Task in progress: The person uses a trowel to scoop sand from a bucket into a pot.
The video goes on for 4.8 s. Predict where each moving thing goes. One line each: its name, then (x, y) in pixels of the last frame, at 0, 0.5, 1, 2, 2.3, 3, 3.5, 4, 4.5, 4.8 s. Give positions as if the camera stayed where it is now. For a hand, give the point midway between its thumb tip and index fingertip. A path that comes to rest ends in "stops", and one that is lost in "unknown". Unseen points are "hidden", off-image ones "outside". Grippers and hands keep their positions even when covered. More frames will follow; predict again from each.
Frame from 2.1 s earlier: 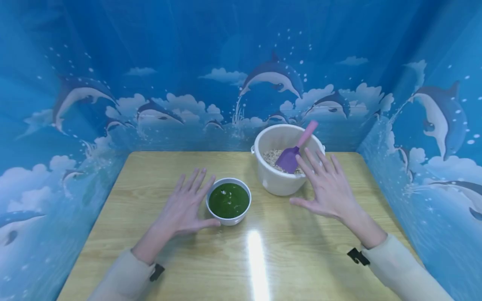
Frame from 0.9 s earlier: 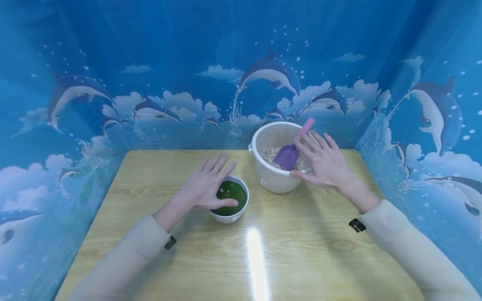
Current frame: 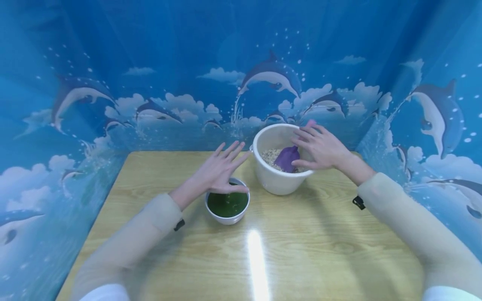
left hand: (249, 170) (258, 166) (262, 162) stops
right hand: (292, 151) (295, 148) (298, 146) (298, 144) (296, 146) (298, 143) (298, 139) (297, 139) (295, 143) (293, 145)

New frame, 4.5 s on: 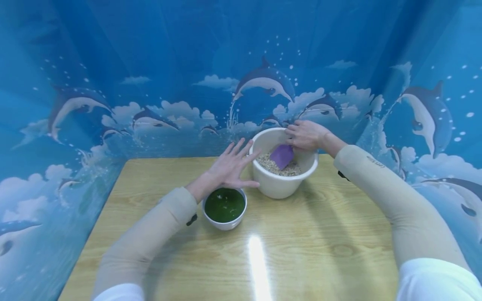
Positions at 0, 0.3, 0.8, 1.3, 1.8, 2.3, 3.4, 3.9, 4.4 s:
purple plastic trowel with pink handle: (285, 153) (285, 154) (282, 157) (279, 161) (278, 163) (278, 166) (278, 161) (281, 158) (284, 154)
right hand: (290, 146) (289, 148) (287, 151) (284, 156) (282, 160) (282, 162) (286, 157) (291, 153) (294, 152)

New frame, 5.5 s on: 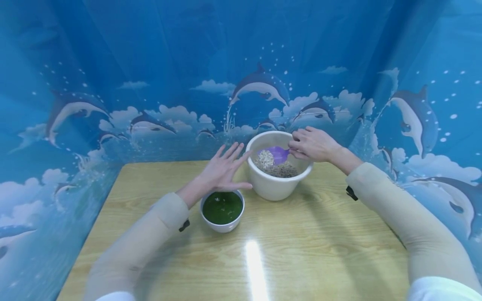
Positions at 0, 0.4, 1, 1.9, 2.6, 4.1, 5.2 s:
purple plastic trowel with pink handle: (282, 154) (282, 153) (280, 155) (268, 166) (257, 175) (241, 189) (233, 192)
left hand: (250, 168) (244, 172) (229, 183) (214, 199) (213, 202) (213, 203) unknown
right hand: (292, 151) (292, 151) (291, 153) (278, 161) (267, 170) (249, 182) (240, 184)

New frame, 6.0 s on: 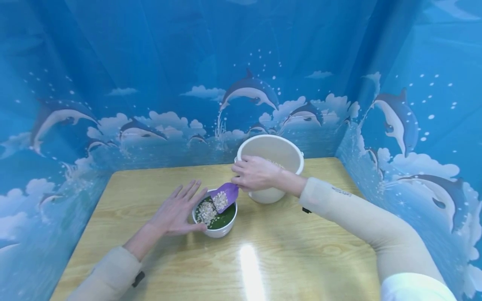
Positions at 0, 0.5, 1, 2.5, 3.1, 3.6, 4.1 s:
purple plastic trowel with pink handle: (230, 191) (233, 191) (235, 190) (253, 171) (264, 156) (271, 153) (274, 151)
right hand: (236, 184) (239, 183) (241, 181) (265, 161) (280, 149) (284, 146) (287, 145)

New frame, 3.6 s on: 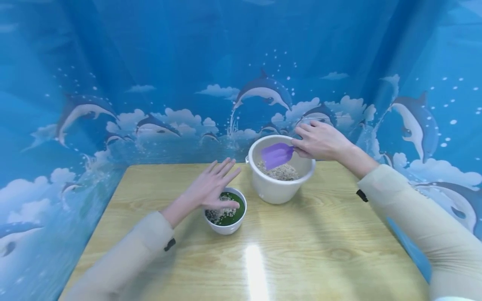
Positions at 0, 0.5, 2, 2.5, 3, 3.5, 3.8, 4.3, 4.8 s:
left hand: (239, 184) (245, 175) (264, 167) (264, 167) unknown
right hand: (296, 147) (299, 146) (295, 154) (296, 154) (296, 153) (295, 155) (294, 155) (291, 156) (288, 157)

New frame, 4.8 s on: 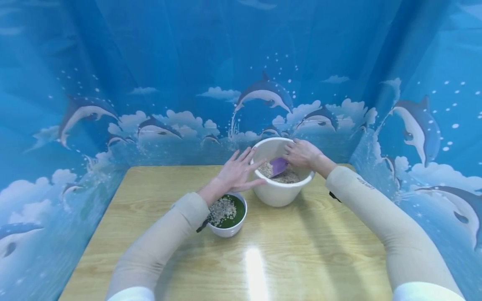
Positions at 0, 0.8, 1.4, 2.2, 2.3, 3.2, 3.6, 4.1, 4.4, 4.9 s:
purple plastic trowel with pink handle: (282, 164) (279, 166) (275, 169) (274, 171) (274, 171) (276, 170) (277, 170) (280, 168) (281, 167) (284, 166)
right hand: (289, 160) (285, 162) (280, 166) (279, 168) (279, 168) (282, 166) (284, 166) (288, 165) (290, 164) (293, 164)

